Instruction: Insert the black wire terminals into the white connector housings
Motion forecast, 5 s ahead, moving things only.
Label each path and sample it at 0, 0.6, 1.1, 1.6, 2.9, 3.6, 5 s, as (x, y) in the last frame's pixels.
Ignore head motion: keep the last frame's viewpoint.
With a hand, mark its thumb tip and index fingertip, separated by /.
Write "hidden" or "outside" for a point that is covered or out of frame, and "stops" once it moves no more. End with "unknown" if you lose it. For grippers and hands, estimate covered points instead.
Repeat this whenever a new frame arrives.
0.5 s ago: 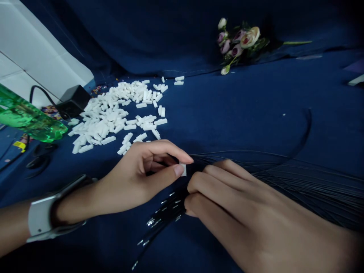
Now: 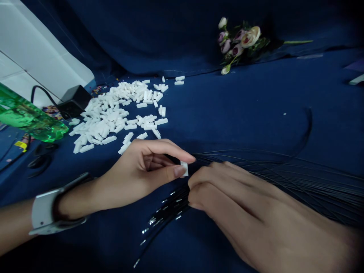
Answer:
white connector housing: (184, 168) (184, 166) (181, 160) (183, 162) (184, 168) (182, 164) (184, 167)
left hand: (191, 169)/(200, 161) (188, 167)/(199, 160) (184, 160)/(191, 151) (186, 161)/(194, 153) (190, 168)/(198, 163) (190, 163)/(194, 159) (190, 164)/(192, 164)
right hand: (202, 211)/(190, 206) (205, 212)/(203, 223) (226, 175)/(203, 173) (218, 170)/(207, 172) (212, 170)/(203, 179) (206, 174)/(198, 174) (204, 175)/(197, 175)

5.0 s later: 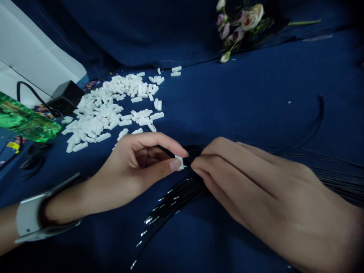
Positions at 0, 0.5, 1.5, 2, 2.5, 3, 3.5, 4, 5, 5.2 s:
white connector housing: (180, 163) (180, 164) (180, 160) (181, 160) (181, 160) (177, 154) (175, 153) (178, 158) (180, 163) (180, 161)
black wire with metal terminal: hidden hidden hidden hidden hidden (186, 175) (191, 161) (190, 162) (187, 169) (188, 171)
left hand: (186, 160)/(188, 160) (185, 163)/(196, 157) (185, 159)/(193, 154) (184, 158)/(192, 153) (184, 158)/(192, 155) (183, 151)/(188, 144) (178, 153)/(184, 141) (183, 156)/(189, 149) (186, 163)/(194, 155) (186, 166)/(198, 145)

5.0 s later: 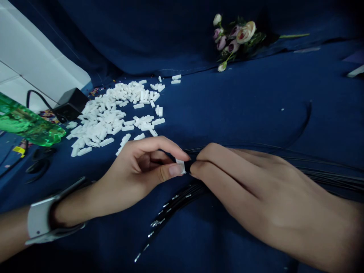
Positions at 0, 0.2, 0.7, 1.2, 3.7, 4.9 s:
black wire with metal terminal: (188, 172) (188, 174) (188, 178) (188, 181) hidden hidden
left hand: (187, 167)/(194, 160) (187, 170)/(197, 150) (187, 173)/(197, 158) (188, 174)/(193, 160) outside (142, 151)/(158, 142)
right hand: (204, 172)/(196, 180) (205, 176)/(193, 178) (204, 180)/(191, 183) (203, 181)/(194, 188) outside (222, 139)/(223, 150)

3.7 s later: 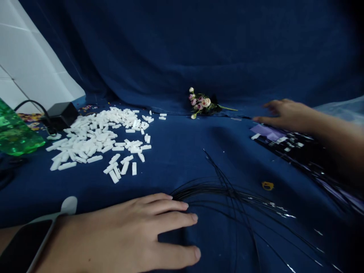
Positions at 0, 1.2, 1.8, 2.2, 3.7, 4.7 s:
white connector housing: (134, 168) (134, 168) (153, 172) (160, 170) (159, 174) (165, 189)
black wire with metal terminal: hidden (182, 166) (163, 197) (170, 167) (169, 175) (170, 187)
left hand: outside/(202, 255) (133, 169)/(146, 163) (152, 173)/(150, 174) (163, 171)/(164, 168) (165, 178)/(162, 172) (168, 195)/(170, 188)
right hand: (251, 108)/(253, 120) (187, 166)/(187, 173) (165, 193)/(169, 203) (177, 169)/(173, 178) (179, 180)/(178, 187) (180, 190)/(180, 200)

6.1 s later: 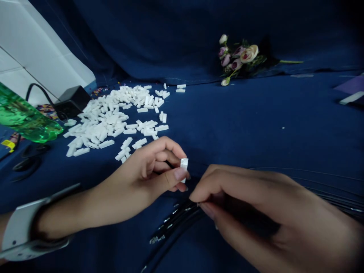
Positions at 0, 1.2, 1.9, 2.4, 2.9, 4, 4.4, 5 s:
white connector housing: (184, 168) (179, 170) (179, 170) (179, 171) (179, 171) (185, 186) (185, 193) (186, 197)
black wire with metal terminal: (195, 205) (198, 165) (199, 166) (198, 168) (198, 167) (194, 183) (194, 189) (193, 194)
left hand: (192, 167)/(187, 162) (187, 168)/(180, 165) (188, 169)/(181, 165) (187, 168)/(181, 164) (188, 168)/(181, 164) (190, 187)/(186, 184) (191, 194)/(188, 197) (192, 196)/(184, 205)
right hand: (194, 208)/(185, 201) (220, 165)/(214, 176) (221, 167)/(219, 177) (216, 170)/(217, 180) (219, 170)/(218, 183) (213, 188)/(207, 197) (213, 193)/(207, 204) (207, 201)/(210, 215)

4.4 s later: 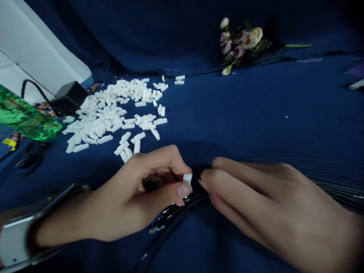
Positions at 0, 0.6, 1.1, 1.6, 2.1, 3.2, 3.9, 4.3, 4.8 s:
white connector housing: (187, 183) (188, 187) (188, 187) (185, 171) (181, 163) (182, 164) (187, 174) stops
black wire with metal terminal: hidden hidden hidden hidden (191, 200) (200, 164) (200, 167) stops
left hand: (194, 184)/(190, 187) (195, 186)/(186, 196) (194, 189)/(188, 193) (193, 172)/(189, 165) (189, 162)/(186, 156) (190, 162)/(187, 157) (196, 174)/(189, 166) stops
right hand: (217, 182)/(210, 194) (210, 191)/(214, 204) (210, 188)/(222, 207) (208, 179)/(210, 173) (211, 195)/(201, 203) (215, 165)/(211, 170) (219, 168)/(210, 169) (207, 174)/(203, 169) (222, 167)/(209, 173)

